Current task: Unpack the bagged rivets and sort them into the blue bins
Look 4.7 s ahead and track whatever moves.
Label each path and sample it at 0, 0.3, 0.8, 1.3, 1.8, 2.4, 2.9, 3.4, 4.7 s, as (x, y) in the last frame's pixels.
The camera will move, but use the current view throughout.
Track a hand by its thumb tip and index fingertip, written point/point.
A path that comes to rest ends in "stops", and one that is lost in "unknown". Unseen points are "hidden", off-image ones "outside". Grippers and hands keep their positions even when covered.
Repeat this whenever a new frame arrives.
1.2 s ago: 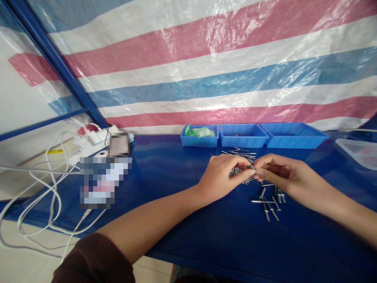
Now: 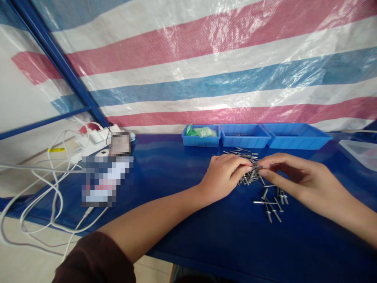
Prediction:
silver blind rivet: (256, 167) (257, 167) (260, 124) hidden hidden hidden hidden hidden hidden
left hand: (251, 168)/(252, 168) (249, 167)/(251, 167) (248, 170)/(253, 170) (241, 170)/(253, 161) (239, 171)/(252, 163) (241, 171)/(252, 168) (242, 173)/(251, 170) (243, 173)/(249, 169) (248, 164)/(251, 161)
right hand: (261, 175)/(258, 169) (263, 173)/(261, 172) (263, 127)/(261, 125) (255, 179)/(250, 180) (253, 182)/(245, 183) (254, 181)/(248, 182) (260, 179)/(254, 183) (261, 175)/(255, 177) (265, 159)/(264, 164)

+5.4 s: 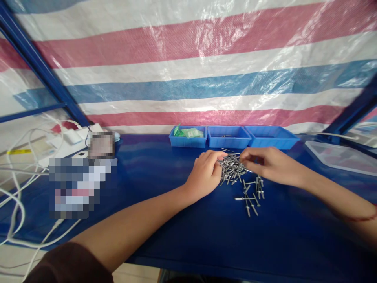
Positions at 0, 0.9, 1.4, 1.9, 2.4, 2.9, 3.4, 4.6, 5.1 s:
silver blind rivet: hidden (238, 164) (240, 164) (235, 134) hidden hidden hidden hidden hidden
silver blind rivet: hidden hidden hidden hidden hidden (240, 165) (235, 163) (234, 126) hidden
left hand: (216, 163)/(227, 157) (235, 169)/(233, 168) (232, 165)/(232, 165) (225, 164)/(232, 155) (220, 166)/(231, 163) (231, 173)/(236, 164) (234, 166)/(234, 166) (229, 164)/(233, 158) (225, 162)/(230, 154)
right hand: (242, 161)/(242, 163) (240, 162)/(236, 165) (241, 169)/(241, 165) (239, 133)/(238, 134) (249, 164)/(245, 168) (244, 172)/(243, 176) (237, 166)/(232, 168) (236, 128)/(234, 127) (241, 168)/(238, 171)

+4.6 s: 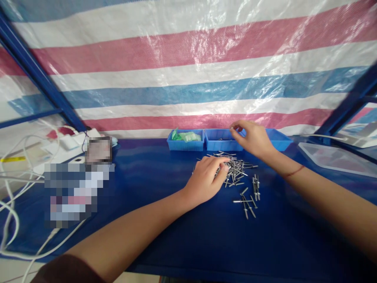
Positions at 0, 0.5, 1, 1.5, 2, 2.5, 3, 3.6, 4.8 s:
silver blind rivet: hidden hidden hidden hidden hidden hidden (232, 178) (233, 170) (228, 137)
left hand: (226, 167)/(230, 161) (222, 165)/(227, 158) (222, 167)/(228, 161) (219, 170)/(228, 164) (219, 170)/(228, 163) (219, 171)/(228, 166) (227, 170)/(232, 171) (230, 171)/(230, 172) (219, 166)/(227, 161)
right hand: (232, 132)/(230, 131) (237, 171)/(235, 173) (233, 185)/(228, 187) (234, 173)/(229, 174) (243, 183)/(236, 187) (239, 185)/(234, 190) (236, 184)/(235, 188) (232, 176)/(233, 176) (233, 131)/(234, 133)

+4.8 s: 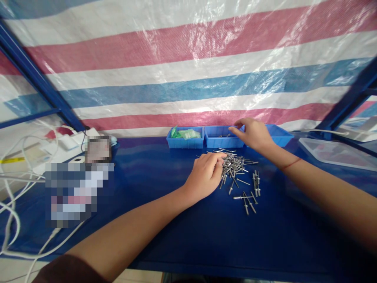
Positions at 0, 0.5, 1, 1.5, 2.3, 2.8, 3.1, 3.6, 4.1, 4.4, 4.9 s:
silver blind rivet: hidden (236, 181) (235, 164) (235, 163) (238, 139) hidden hidden hidden hidden hidden hidden
silver blind rivet: (239, 197) (239, 197) (239, 197) (239, 197) (239, 197) (239, 197) (239, 197) (236, 185) (236, 168) stops
left hand: (220, 163)/(227, 158) (216, 164)/(227, 158) (234, 174)/(232, 165) (231, 166)/(230, 165) (226, 162)/(231, 152) (225, 166)/(231, 164) (225, 165)/(231, 165) (226, 167)/(233, 166) (236, 171)/(235, 168) (235, 171)/(234, 170) (231, 167)/(232, 166)
right hand: (233, 127)/(234, 129) (242, 182)/(239, 184) (237, 163)/(232, 166) (236, 164)/(233, 170) (242, 144)/(240, 144) (241, 142)/(237, 143) (263, 196)/(254, 199) (245, 186)/(250, 192) (238, 172)/(240, 173) (234, 172)/(232, 174) (237, 171)/(236, 167)

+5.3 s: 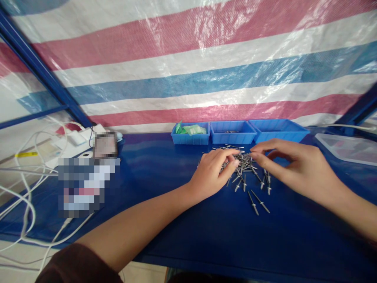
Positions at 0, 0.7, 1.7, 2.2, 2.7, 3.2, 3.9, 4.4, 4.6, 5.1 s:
silver blind rivet: hidden hidden hidden hidden (258, 168) (258, 163) (243, 161) (244, 162) (247, 145) hidden
left hand: (237, 163)/(240, 155) (235, 163)/(239, 160) (229, 159)/(235, 154) (229, 161)/(236, 157) (230, 160)/(237, 158) (230, 161)/(237, 160) (240, 164)/(240, 164) (238, 164)/(239, 165) (234, 160)/(237, 149) (228, 156)/(233, 151)
right hand: (255, 157)/(252, 155) (241, 144)/(238, 144) (254, 161)/(246, 157) (263, 168)/(255, 168) (262, 171)/(264, 176) (263, 165)/(262, 167) (245, 166)/(242, 164) (249, 167)/(249, 167) (251, 144)/(254, 148) (243, 145)/(242, 148)

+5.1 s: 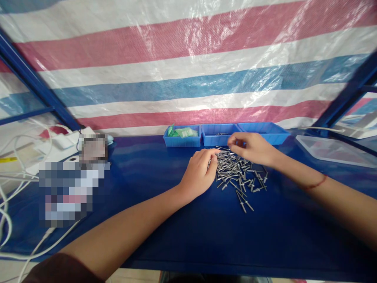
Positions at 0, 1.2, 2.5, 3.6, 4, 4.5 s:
silver blind rivet: hidden (225, 173) (225, 161) hidden hidden hidden
left hand: (216, 158)/(221, 153) (216, 159)/(221, 156) (221, 162)/(224, 162) (213, 163)/(223, 157) stops
right hand: (230, 147)/(230, 150) (229, 174)/(228, 178) (229, 165)/(228, 162) (227, 173)/(225, 178) (226, 173)/(223, 178) (225, 170)/(221, 175)

